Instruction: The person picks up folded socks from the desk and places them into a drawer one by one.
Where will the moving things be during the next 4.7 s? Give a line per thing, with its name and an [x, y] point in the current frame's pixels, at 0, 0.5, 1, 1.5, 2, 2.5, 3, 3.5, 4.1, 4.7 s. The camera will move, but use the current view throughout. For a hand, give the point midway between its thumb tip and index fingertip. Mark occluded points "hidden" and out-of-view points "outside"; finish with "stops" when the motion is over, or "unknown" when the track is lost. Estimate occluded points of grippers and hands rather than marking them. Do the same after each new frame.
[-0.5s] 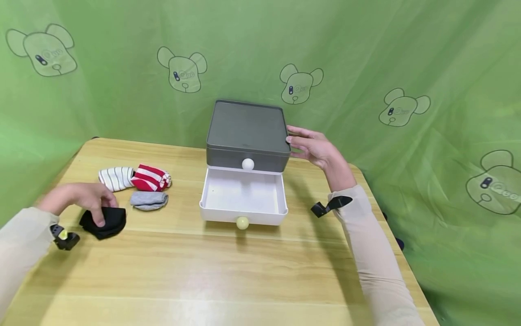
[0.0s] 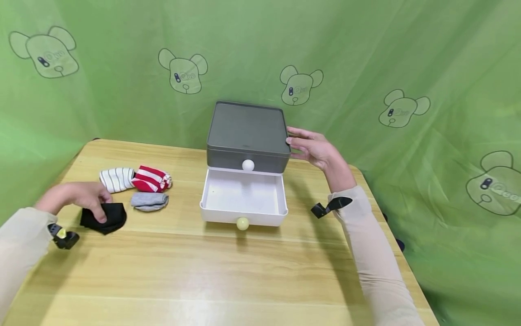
folded black socks: hidden [106, 205] [132, 191] [166, 180] [211, 173] [252, 183] [265, 191] [266, 198] stops

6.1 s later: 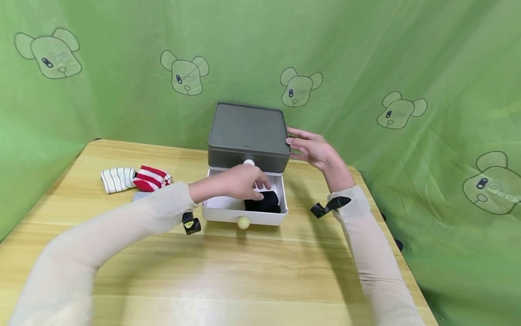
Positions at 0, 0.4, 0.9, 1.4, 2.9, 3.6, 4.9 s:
folded gray socks: [142, 195] [142, 195] [142, 195] [142, 195] [156, 204] [164, 197] [218, 171]
left hand: [278, 193] [252, 174] [181, 170] [156, 190] [162, 201] [169, 193] [210, 168]

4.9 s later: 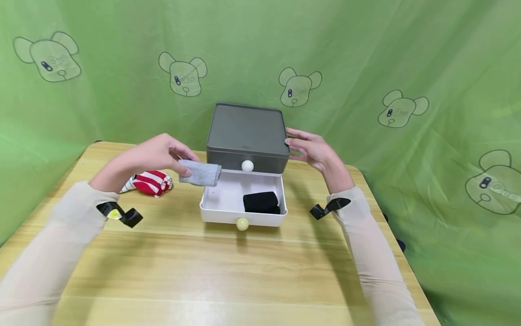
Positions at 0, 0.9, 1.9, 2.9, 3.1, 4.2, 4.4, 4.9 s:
folded gray socks: [200, 174] [225, 184] [228, 193] [228, 196] [228, 195] [224, 187] stops
left hand: [208, 169] [235, 179] [240, 188] [239, 189] [239, 189] [238, 195] [234, 206] [241, 234]

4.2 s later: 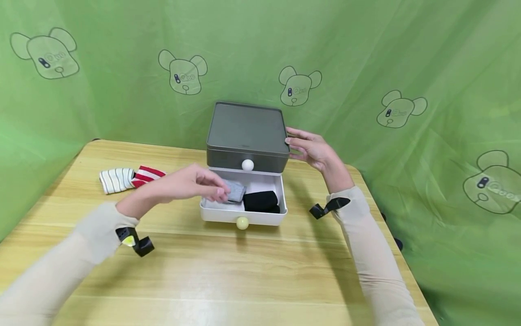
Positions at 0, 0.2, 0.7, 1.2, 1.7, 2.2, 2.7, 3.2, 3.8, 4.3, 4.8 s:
white drawer with yellow knob: [243, 204] [243, 204] [243, 204] [243, 203] [243, 201] [244, 194] [245, 189] [244, 183] [244, 178] stops
left hand: [239, 193] [235, 205] [241, 233] [255, 226] [256, 219] [258, 207] [258, 199] [257, 191] [256, 186] [257, 186] [251, 190]

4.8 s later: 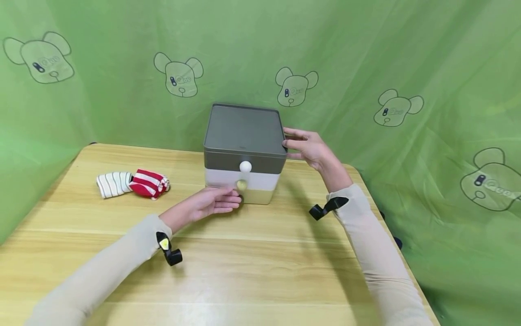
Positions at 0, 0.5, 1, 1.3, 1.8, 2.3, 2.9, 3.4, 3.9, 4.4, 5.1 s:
yellow drawer with gray knob: [246, 197] [246, 197] [246, 197] [246, 197] [240, 197] [241, 196] [240, 199] [240, 204] [240, 210] [239, 215] [239, 215]
left hand: [249, 191] [245, 199] [250, 200] [251, 200] [252, 200] [251, 200] [252, 205] [251, 214] [251, 228] [251, 237] [236, 220]

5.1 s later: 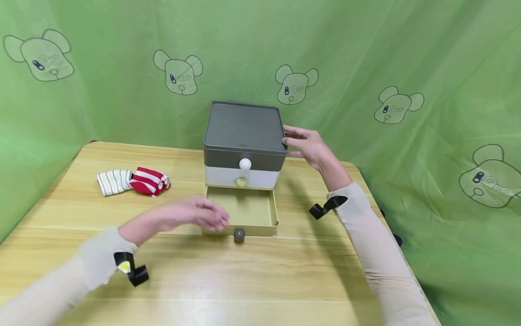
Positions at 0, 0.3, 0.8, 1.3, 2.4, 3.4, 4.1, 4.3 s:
red and white striped socks: [150, 181] [150, 181] [150, 181] [149, 182] [157, 181] [203, 195] [247, 201] [253, 201]
left hand: [236, 218] [204, 177] [174, 170] [170, 175] [175, 175] [220, 187] [263, 194] [269, 194]

